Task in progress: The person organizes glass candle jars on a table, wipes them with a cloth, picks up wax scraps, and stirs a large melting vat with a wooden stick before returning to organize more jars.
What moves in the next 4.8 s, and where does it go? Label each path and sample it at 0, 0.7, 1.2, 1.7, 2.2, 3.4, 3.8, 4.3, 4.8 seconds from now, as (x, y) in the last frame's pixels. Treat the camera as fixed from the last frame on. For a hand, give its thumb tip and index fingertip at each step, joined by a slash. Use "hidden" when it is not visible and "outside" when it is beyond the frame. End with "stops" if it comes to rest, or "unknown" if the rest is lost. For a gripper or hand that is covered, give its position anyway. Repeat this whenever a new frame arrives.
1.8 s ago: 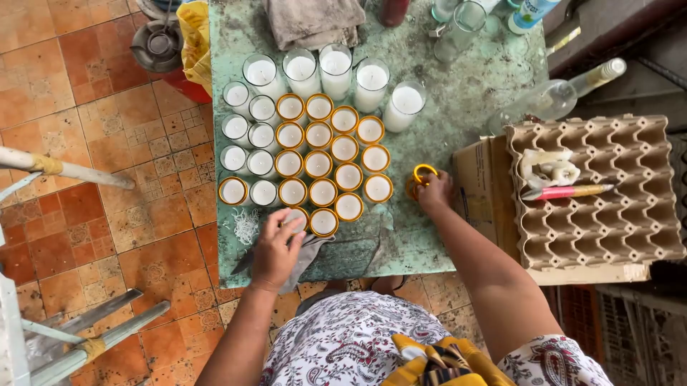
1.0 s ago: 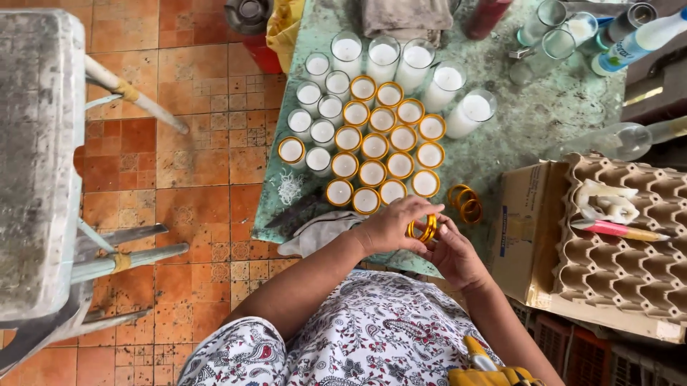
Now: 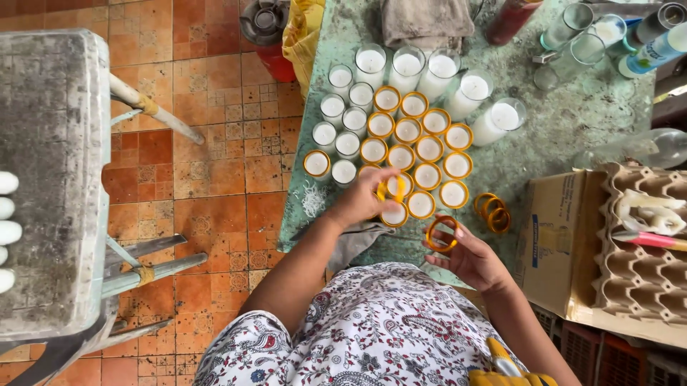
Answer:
gold ring lid: (392, 189) (325, 133) stops
gold ring lid: (441, 234) (453, 237) (450, 239) (452, 243) (440, 229) (423, 204) (337, 101) stops
left hand: (399, 214)/(396, 172) (333, 148)/(322, 116) (317, 124)/(307, 106) (314, 121)/(310, 106) (344, 144)/(329, 119) (424, 227)/(439, 188) (342, 118)/(337, 86) (341, 116)/(337, 89) (362, 125)/(349, 98)
right hand: (457, 231)/(436, 216) (470, 236)/(454, 222) (467, 238)/(453, 223) (470, 242)/(456, 228) (459, 227)/(442, 213) (440, 194)/(413, 187) (465, 208)/(453, 196) (470, 219)/(457, 208) (459, 234)/(451, 226)

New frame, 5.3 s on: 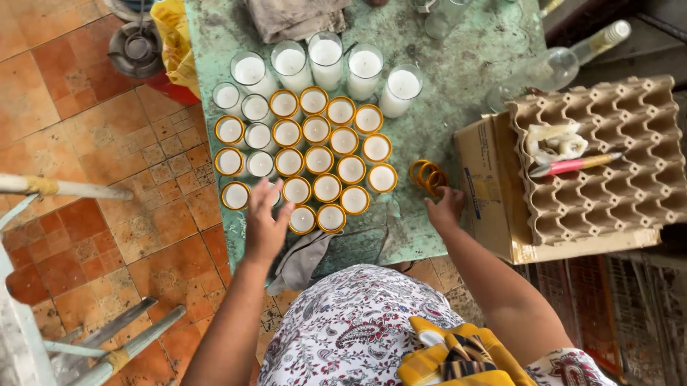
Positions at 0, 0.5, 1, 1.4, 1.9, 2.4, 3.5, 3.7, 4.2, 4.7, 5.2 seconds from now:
gold ring lid: hidden (424, 189) (382, 219) (376, 225) (367, 220) (285, 158) (232, 94) stops
gold ring lid: hidden (425, 189) (389, 221) (377, 231) (368, 226) (381, 206) (383, 205) (384, 207) (385, 204) (350, 203) (351, 227)
left hand: (293, 204)/(281, 180) (358, 225)/(349, 199) (396, 242)/(391, 190) (389, 263)/(379, 187) (376, 249)/(362, 185) (303, 179)/(281, 139) (226, 93)/(219, 76) (221, 95)/(220, 75) (267, 114)/(241, 84) (349, 202)/(348, 186) (374, 242)/(358, 198)
right hand: (425, 200)/(438, 190) (421, 201)/(425, 202) (393, 225)/(395, 220) (389, 224)/(373, 197) (379, 227)/(369, 190) (398, 204)/(386, 174) (398, 208)/(393, 189) (400, 210)/(395, 191) (409, 198)/(390, 193) (385, 183)/(350, 200) (372, 201)/(346, 202)

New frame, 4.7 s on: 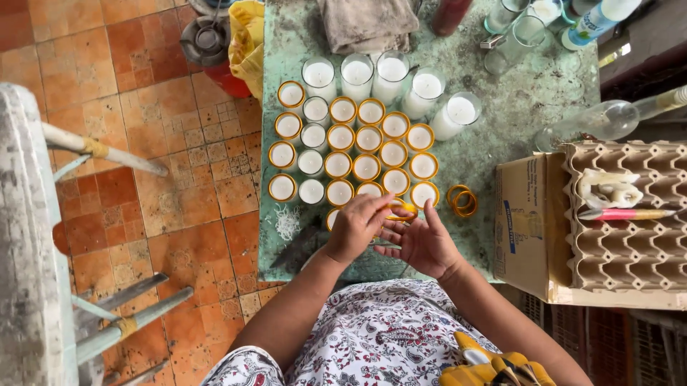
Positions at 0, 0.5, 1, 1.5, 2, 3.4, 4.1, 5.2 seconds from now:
gold ring lid: (400, 211) (397, 234) (315, 198) stops
gold ring lid: hidden hidden hidden hidden hidden (423, 237) (397, 227) (311, 166)
left hand: (394, 212)/(396, 196) (412, 254)/(405, 208) (324, 213)/(315, 178) (325, 202)/(314, 175) (343, 209)/(325, 179) (426, 256)/(436, 213) (408, 247)/(405, 205) (341, 173)/(327, 148)
right hand: (431, 199)/(392, 210) (413, 215)/(386, 212) (433, 211)/(402, 211) (447, 220)/(418, 217) (440, 227)/(459, 208) (431, 243)/(422, 211) (434, 234)/(426, 205) (449, 235)/(445, 215)

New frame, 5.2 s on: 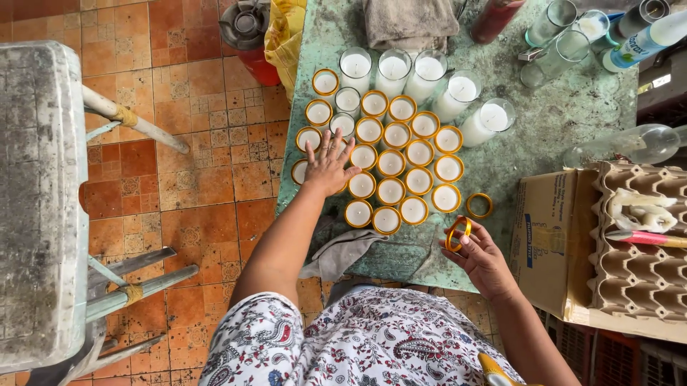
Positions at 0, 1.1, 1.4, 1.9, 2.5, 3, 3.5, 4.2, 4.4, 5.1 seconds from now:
gold ring lid: (458, 235) (421, 211) (414, 204) (416, 210) (342, 126) stops
left hand: (363, 165)/(352, 139) (410, 208)/(409, 187) (402, 200)/(399, 183) (426, 228)/(417, 190) (348, 142)/(347, 114) (365, 144)/(352, 117) (357, 150)/(341, 124) (326, 128)/(319, 87) (326, 125)/(321, 82) (326, 138)/(332, 127)
right hand: (465, 238)/(461, 218) (411, 234)/(432, 183) (394, 238)/(445, 173) (412, 226)/(447, 177) (433, 236)/(485, 192) (436, 242)/(483, 204) (439, 248)/(480, 212) (443, 251)/(481, 219) stops

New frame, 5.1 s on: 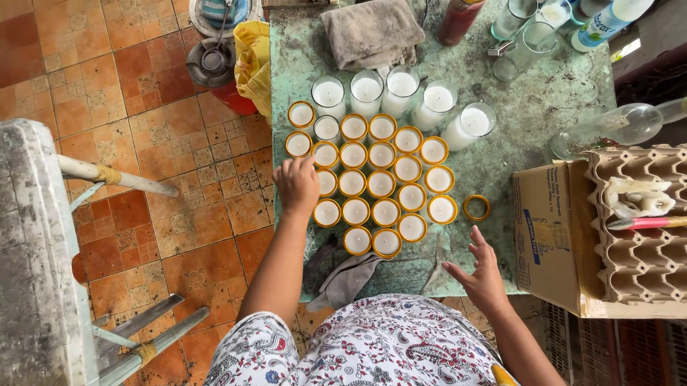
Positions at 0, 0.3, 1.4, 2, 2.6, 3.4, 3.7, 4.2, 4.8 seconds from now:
gold ring lid: (477, 208) (477, 208) (477, 208) (474, 204) (436, 256) (427, 246) (400, 225) (345, 230) (346, 225)
left hand: (311, 168)/(314, 156) (337, 187)/(322, 153) (346, 176)/(328, 155) (359, 256)/(355, 236) (439, 252)/(430, 227) (435, 265)/(423, 223) (411, 239)/(395, 204) (353, 242)/(334, 215) (353, 235)/(335, 208)
right hand: (443, 264)/(476, 227) (439, 265)/(471, 227) (448, 266)/(479, 231) (465, 217)/(472, 189) (430, 277)/(448, 234) (421, 268)/(453, 220) (435, 224)/(446, 178) (425, 166)/(426, 128) (422, 161)/(431, 129)

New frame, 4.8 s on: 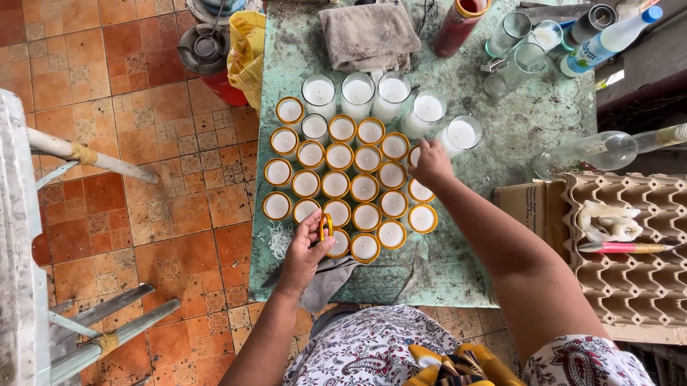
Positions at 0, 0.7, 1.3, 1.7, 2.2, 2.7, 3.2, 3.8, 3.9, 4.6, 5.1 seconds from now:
gold ring lid: (326, 228) (323, 222) (316, 128) stops
left hand: (333, 239)/(317, 210) (330, 235)/(310, 205) (321, 143)/(316, 120) (315, 130)/(313, 115) (339, 149)/(327, 122) (298, 146)/(300, 141) (309, 132)/(303, 127) (309, 120)/(312, 117) (309, 120)/(311, 118) (308, 117)/(312, 114) (310, 118)/(307, 102)
right hand: (408, 170)/(420, 139) (376, 181)/(391, 142) (436, 279)/(458, 250) (448, 291)/(469, 269) (434, 295)/(454, 270) (436, 298)/(457, 275) stops

